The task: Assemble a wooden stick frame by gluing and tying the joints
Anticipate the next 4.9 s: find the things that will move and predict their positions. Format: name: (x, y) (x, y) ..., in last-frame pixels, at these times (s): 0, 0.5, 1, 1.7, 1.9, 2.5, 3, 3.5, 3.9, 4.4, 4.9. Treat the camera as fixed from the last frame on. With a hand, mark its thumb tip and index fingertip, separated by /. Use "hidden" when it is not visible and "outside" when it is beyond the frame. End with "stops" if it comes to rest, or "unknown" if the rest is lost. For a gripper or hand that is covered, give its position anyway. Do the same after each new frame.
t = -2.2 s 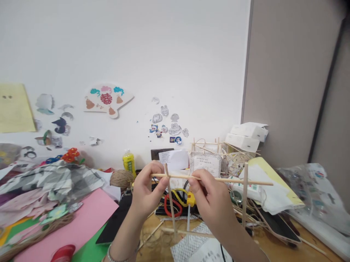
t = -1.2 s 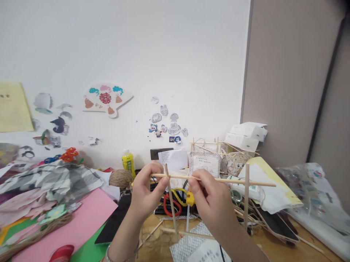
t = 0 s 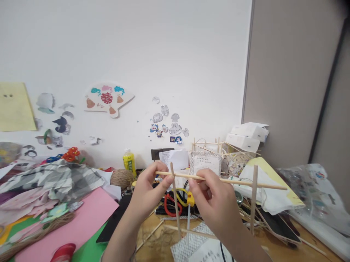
left hand: (172, 174)/(164, 181) (172, 175)/(164, 182) (173, 175)/(165, 181) (173, 175)/(164, 182) (173, 175)/(163, 183) (173, 174)/(164, 181) (176, 173)/(168, 181) (176, 172)/(168, 180) (177, 172)/(169, 180) (189, 178)/(181, 186) (185, 177)/(178, 184)
right hand: (192, 181)/(194, 189) (193, 181)/(195, 190) (193, 181)/(196, 190) (193, 181)/(197, 191) (194, 181)/(196, 191) (190, 184)/(196, 190) (185, 186)/(194, 184) (183, 187)/(193, 180) (184, 188)/(192, 178) (187, 188)/(186, 181) (187, 188)/(183, 183)

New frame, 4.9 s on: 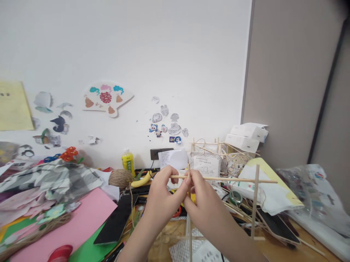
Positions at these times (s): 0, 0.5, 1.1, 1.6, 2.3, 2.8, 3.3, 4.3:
rectangular wooden stick frame: (223, 179) (221, 180) (210, 179) (209, 178) (211, 178) (212, 172) (211, 169) (208, 170)
left hand: (185, 177)/(178, 185) (184, 177)/(177, 184) (182, 176)/(173, 182) (182, 175)/(173, 182) (182, 173)/(175, 182) (176, 168)/(173, 184) stops
right hand: (187, 188)/(182, 183) (189, 184)/(182, 183) (185, 182)/(184, 186) (186, 182)/(184, 187) (185, 182)/(181, 181) (184, 178)/(182, 171) (184, 176)/(182, 167) (183, 175)/(181, 171)

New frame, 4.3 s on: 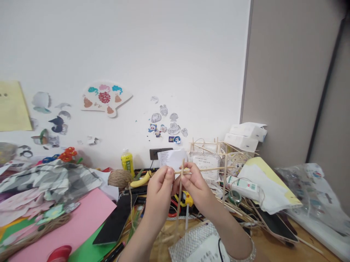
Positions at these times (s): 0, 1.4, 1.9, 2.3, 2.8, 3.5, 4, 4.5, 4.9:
rectangular wooden stick frame: (207, 170) (209, 165) (207, 164) (208, 164) (215, 162) (217, 166) (219, 168) stops
left hand: (174, 167)/(173, 186) (180, 174)/(179, 187) (180, 174)/(179, 188) (178, 173)/(179, 184) (175, 171)/(177, 177) (176, 171)/(173, 180) stops
right hand: (181, 175)/(179, 170) (182, 176)/(180, 169) (183, 176)/(180, 171) (184, 174)/(180, 166) (197, 164)/(193, 171) (196, 167)/(193, 174) stops

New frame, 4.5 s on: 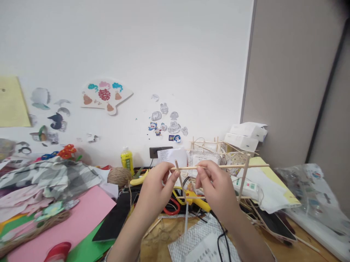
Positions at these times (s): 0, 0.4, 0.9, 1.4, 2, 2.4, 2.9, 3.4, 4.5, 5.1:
left hand: (177, 170)/(174, 179) (177, 170)/(173, 180) (177, 170)/(173, 180) (177, 170)/(174, 180) (177, 170)/(174, 180) (177, 170)/(174, 179) (178, 170)/(175, 180) (180, 172)/(179, 180) (184, 174)/(180, 182) (185, 175)/(181, 184)
right hand: (198, 168)/(196, 174) (198, 168)/(196, 174) (198, 168)/(195, 175) (198, 168)/(196, 175) (198, 169)/(195, 177) (199, 168)/(196, 176) (199, 168)/(196, 175) (191, 169)/(196, 174) (192, 167)/(198, 176) (190, 170)/(199, 179)

